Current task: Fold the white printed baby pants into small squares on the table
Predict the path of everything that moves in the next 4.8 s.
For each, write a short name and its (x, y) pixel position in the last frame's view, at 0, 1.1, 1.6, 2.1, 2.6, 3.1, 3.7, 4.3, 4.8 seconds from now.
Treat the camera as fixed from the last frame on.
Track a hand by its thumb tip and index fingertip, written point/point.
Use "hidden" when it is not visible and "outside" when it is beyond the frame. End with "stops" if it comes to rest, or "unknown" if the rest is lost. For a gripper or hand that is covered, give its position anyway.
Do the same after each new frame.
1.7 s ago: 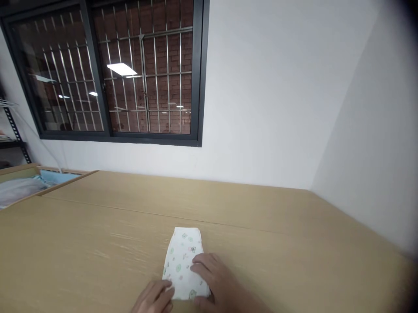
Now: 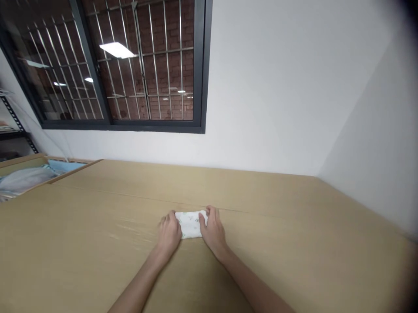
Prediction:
white printed baby pants: (191, 224) (188, 224) (191, 224) (193, 223) (196, 221) (201, 232) (201, 226) (199, 231) (200, 232)
left hand: (176, 220)/(176, 215) (193, 233)/(181, 214) (195, 243)/(186, 215) (183, 234)/(186, 218) (185, 223)/(185, 216) (191, 241)/(192, 232) (216, 281)/(209, 252) (207, 259)/(202, 246) (193, 237)/(186, 242)
right hand: (204, 214)/(204, 208) (195, 233)/(191, 214) (196, 240)/(195, 215) (204, 230)/(196, 216) (205, 208)/(207, 204) (205, 212)/(207, 207) (187, 245)/(178, 237) (205, 218)/(204, 205) (204, 224)/(204, 218)

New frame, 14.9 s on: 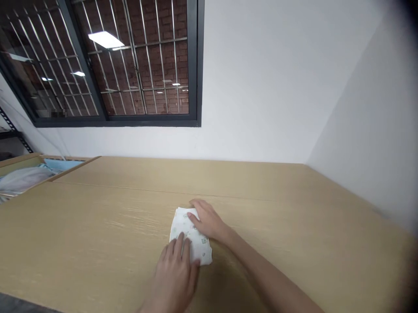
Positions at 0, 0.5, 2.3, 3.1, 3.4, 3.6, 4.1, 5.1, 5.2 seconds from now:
white printed baby pants: (189, 237) (189, 234) (188, 220) (191, 214) (191, 218) (191, 217) (191, 218) (197, 217) (198, 219)
left hand: (193, 256)/(191, 238) (194, 293)/(186, 274) (179, 227)/(178, 228) (196, 219)/(190, 200) (196, 227)/(191, 207) (192, 226)/(183, 207) (193, 232)/(190, 211) (186, 219)/(184, 209) (186, 223)/(186, 212)
right hand: (190, 213)/(189, 204) (168, 272)/(157, 253) unknown

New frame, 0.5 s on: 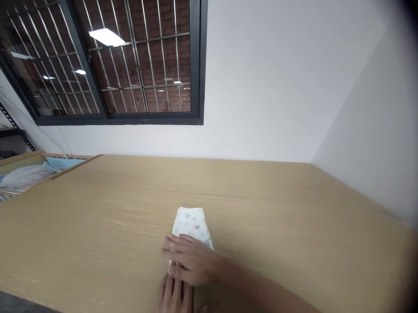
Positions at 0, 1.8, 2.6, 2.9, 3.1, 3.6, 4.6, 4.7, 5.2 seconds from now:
white printed baby pants: (191, 235) (190, 221) (194, 215) (194, 218) (193, 218) (194, 219) (200, 218) stops
left hand: (196, 296)/(188, 276) (181, 227)/(180, 228) (199, 220)/(192, 200) (199, 228)/(194, 208) (194, 227)/(186, 207) (195, 233)/(193, 211) (188, 220)/(186, 209) (189, 224)/(188, 212) (198, 239)/(203, 222)

